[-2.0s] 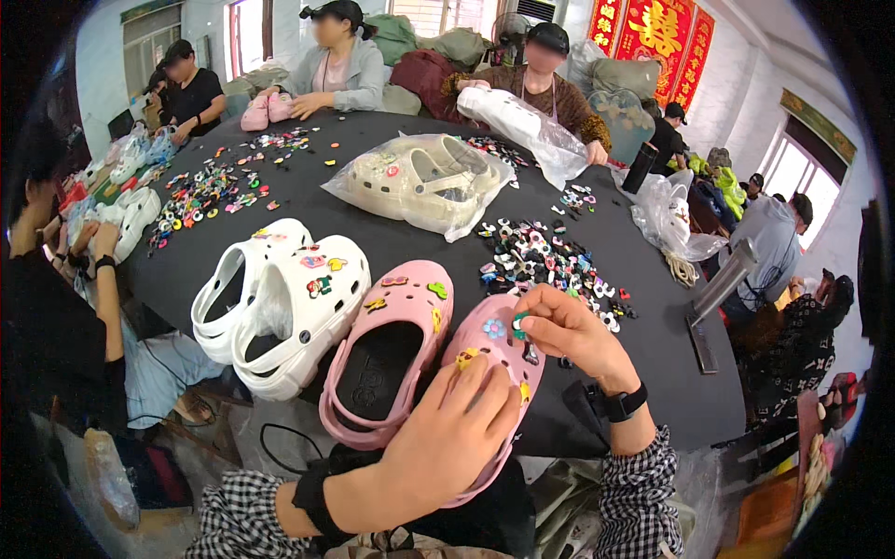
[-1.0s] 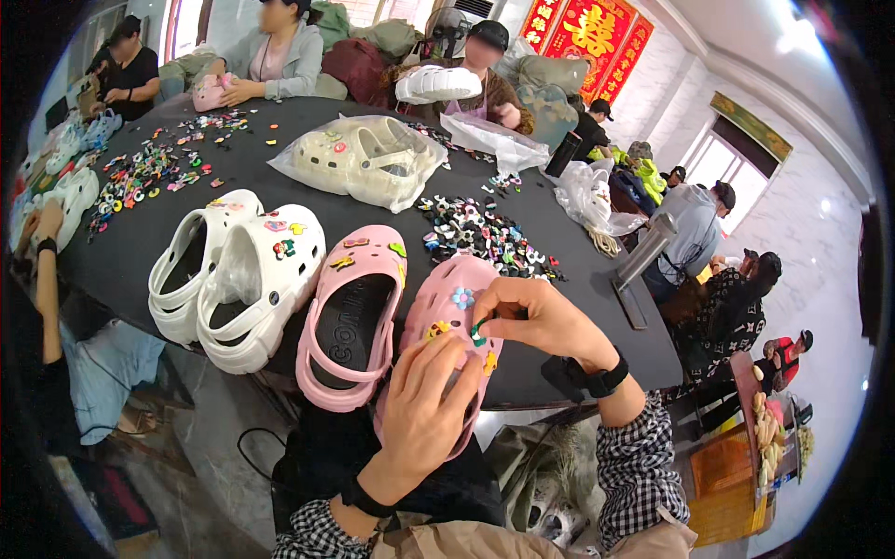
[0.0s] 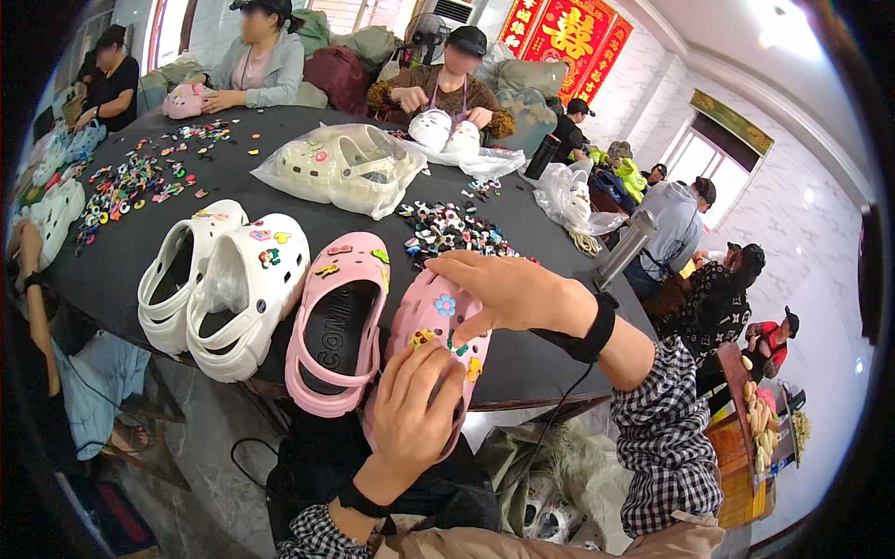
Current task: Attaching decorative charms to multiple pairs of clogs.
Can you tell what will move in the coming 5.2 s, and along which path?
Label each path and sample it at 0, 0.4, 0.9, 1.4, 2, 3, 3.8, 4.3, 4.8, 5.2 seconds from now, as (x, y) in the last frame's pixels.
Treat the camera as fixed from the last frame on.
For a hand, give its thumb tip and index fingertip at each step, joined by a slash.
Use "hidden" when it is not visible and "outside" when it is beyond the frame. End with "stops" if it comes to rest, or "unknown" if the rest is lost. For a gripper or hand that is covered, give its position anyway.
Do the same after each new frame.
green and white charm: (459, 345) (455, 327) (447, 304) stops
green and white charm: hidden hidden hidden (427, 257) (347, 265) (356, 276) (353, 281) (356, 289) (364, 283) (368, 276)
left hand: (453, 387)/(457, 370) (444, 372)/(453, 347) (350, 304)/(352, 265) (333, 298)/(346, 275) (328, 322)/(339, 290) (331, 323)/(342, 296) (326, 321)/(339, 297) (331, 330)/(342, 305) (335, 329)/(349, 298) (331, 320)/(345, 296)
right hand: (463, 341)/(435, 260) (456, 324)/(438, 265) (459, 273)/(451, 265) (417, 276)/(398, 258) (344, 254)/(339, 252) (355, 267)/(356, 259) (348, 275)/(349, 238) (350, 284)/(355, 211) (357, 272)/(363, 213) (451, 282)/(443, 229)

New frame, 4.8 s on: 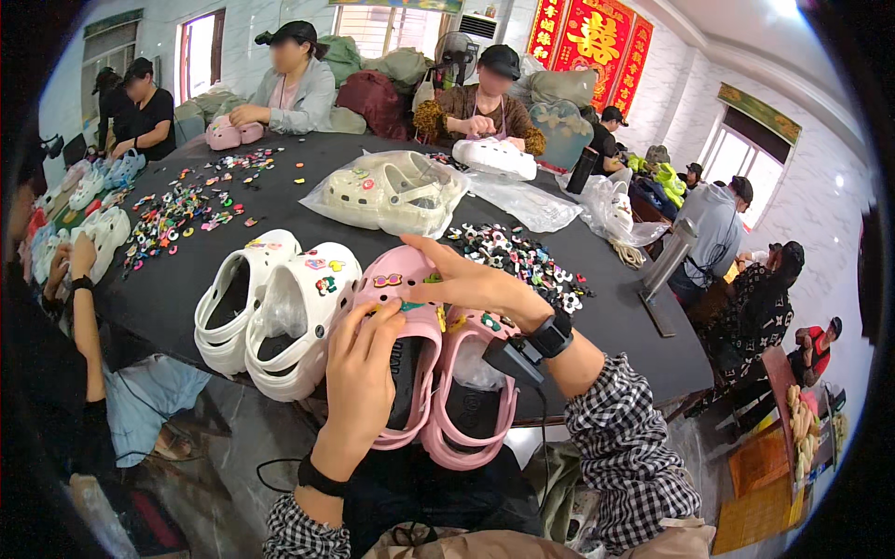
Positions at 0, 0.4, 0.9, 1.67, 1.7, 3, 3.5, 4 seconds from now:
pink clog: (397, 342) (396, 342) (398, 343) (392, 345) (393, 346) (372, 374) stops
green and white charm: (411, 305) (362, 358) stops
left hand: (386, 347)/(398, 319) (382, 339)/(394, 317) (381, 325)/(391, 300) (428, 418)/(410, 379) (428, 421)/(409, 383) (444, 416)/(403, 393) (440, 417)/(408, 391) (429, 413)/(408, 389)
right hand: (404, 295)/(408, 240) (490, 302)/(482, 253) (490, 425)/(493, 374) (464, 476)/(481, 412) (464, 477)/(482, 416) (469, 479)/(484, 450) (471, 474)/(490, 459) (493, 477)/(488, 458)

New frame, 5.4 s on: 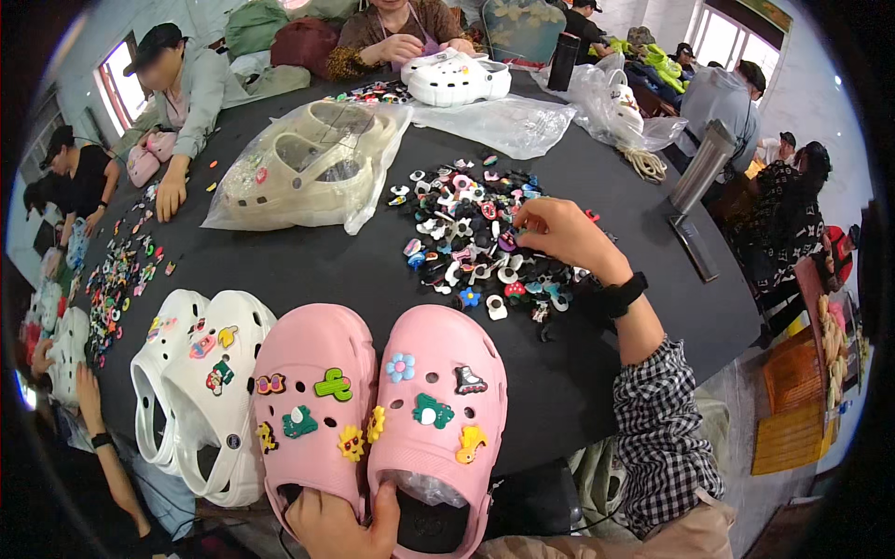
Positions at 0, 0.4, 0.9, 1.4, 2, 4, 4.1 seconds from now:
pink clog: (436, 426) (435, 427) (435, 423) (437, 424) (437, 422) (210, 385) (197, 377)
pink clog: (313, 416) (314, 418) (317, 415) (315, 418) (315, 419) (133, 362) (128, 359)
left hand: (386, 487)/(340, 451) (386, 484)/(343, 449) (387, 482)/(345, 449) (397, 482)/(346, 444) (395, 480)/(346, 442) (171, 383)/(158, 386) (153, 378)/(143, 383)
right hand: (521, 240)/(524, 227) (534, 212)/(529, 212) (481, 347)/(444, 336) (515, 361)/(455, 333) (485, 384)/(448, 371) (563, 221)/(551, 202) (561, 221)/(549, 203)

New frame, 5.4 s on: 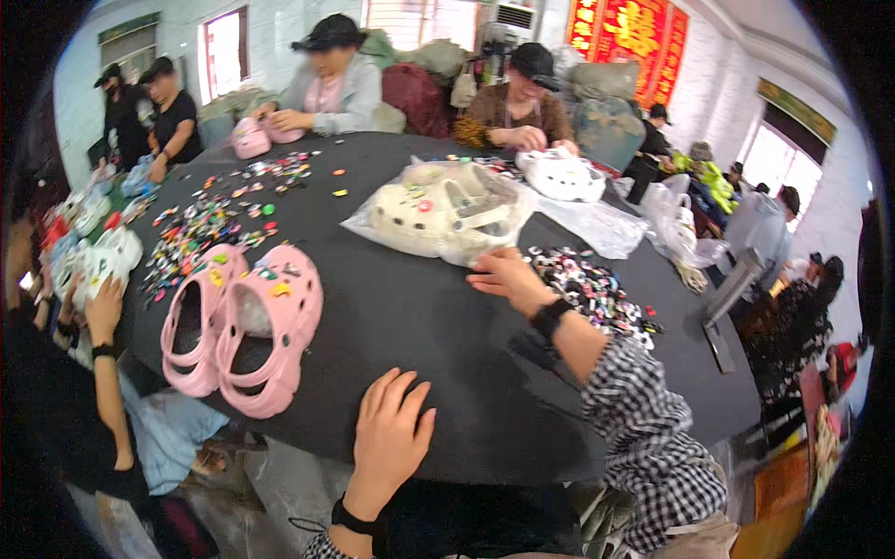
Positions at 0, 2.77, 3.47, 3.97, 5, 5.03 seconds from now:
white clogs in clear plastic bags: hidden (659, 555) (659, 555) (646, 557) (660, 532) (665, 529)
left hand: (431, 414)/(427, 387) (625, 465)/(622, 445) (606, 510)/(624, 508) (588, 518)/(609, 512) (539, 528)/(555, 518) (541, 528)/(557, 518)
right hand: (477, 256)/(481, 254) (717, 548)/(719, 555) outside outside (687, 554)/(682, 548) (696, 552)/(691, 546)

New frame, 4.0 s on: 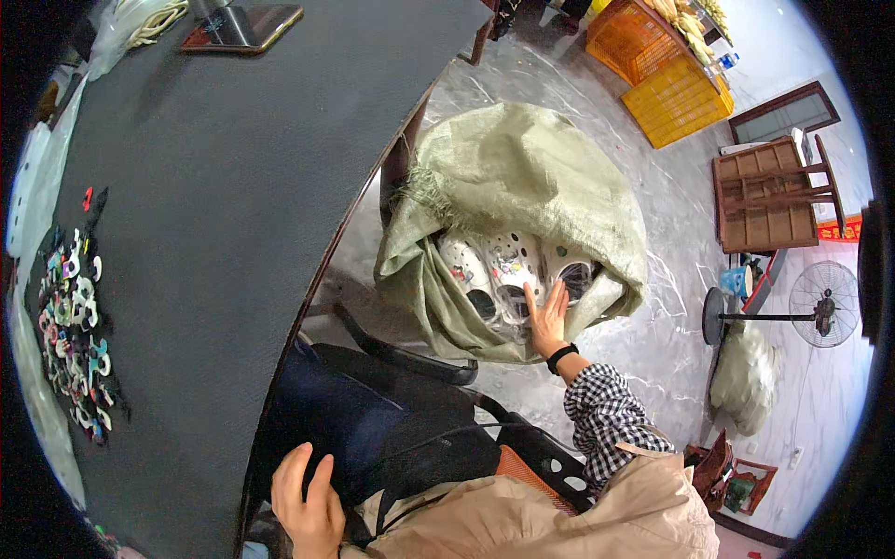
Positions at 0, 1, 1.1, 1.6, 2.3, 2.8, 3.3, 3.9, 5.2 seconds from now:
white clogs in clear plastic bags: (531, 273) (501, 273) (500, 273) (557, 326) outside hidden outside outside outside
left hand: (321, 483)/(331, 457) (317, 502)/(312, 485) (319, 500)/(314, 483) (317, 512)/(304, 497) outside outside outside outside outside
right hand: (545, 314)/(531, 282) (582, 245)/(568, 237) (593, 241)/(577, 234) (723, 207)/(692, 185) (85, 491)/(87, 477) unknown

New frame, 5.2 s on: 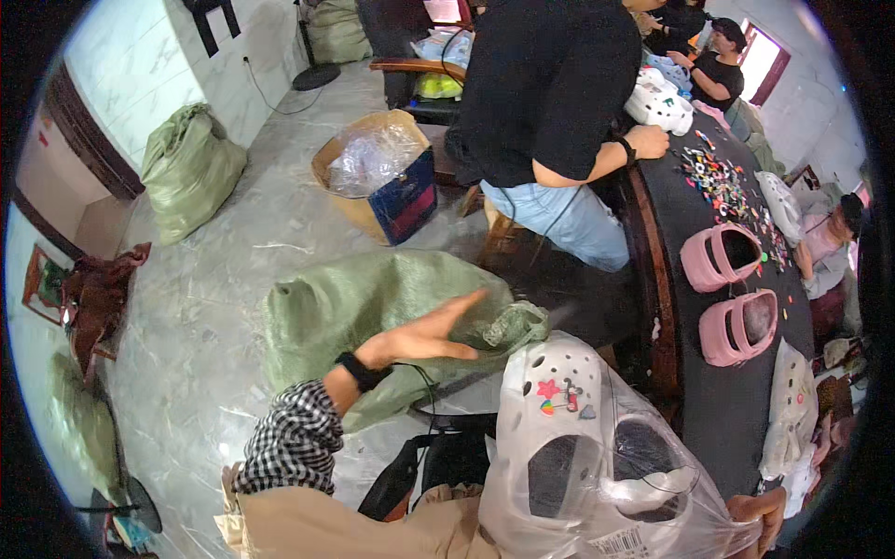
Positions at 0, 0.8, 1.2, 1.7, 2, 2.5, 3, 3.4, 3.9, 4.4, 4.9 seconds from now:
white clogs in clear plastic bags: (601, 461) (627, 421) (590, 440) (572, 477) (420, 436) (348, 381) (395, 375) (418, 382) (407, 379) (351, 335) (377, 379)
green woven sack: (385, 328) (362, 342) (356, 319) (365, 322) (318, 369) (294, 349) (346, 367) (377, 357) (366, 348) (379, 355) (405, 352)
left hand: (468, 351)/(478, 295) (288, 216)/(288, 212) (359, 298)/(361, 288) (367, 389)/(374, 389) (313, 437)/(324, 438) (329, 471)/(331, 469) (328, 436)/(333, 422) (370, 434)/(385, 387) (370, 409)/(373, 409) (252, 318)/(266, 345) (295, 348)/(294, 373)
right hand: (745, 519)/(737, 514) (803, 420)/(804, 427) (800, 424)/(797, 417) (802, 425)/(790, 414) (511, 337)/(483, 326) (293, 297)/(285, 291) (366, 403)/(358, 398) (351, 428)/(355, 423) (450, 347)/(447, 339) (426, 424)/(420, 419) (522, 352)/(523, 353)

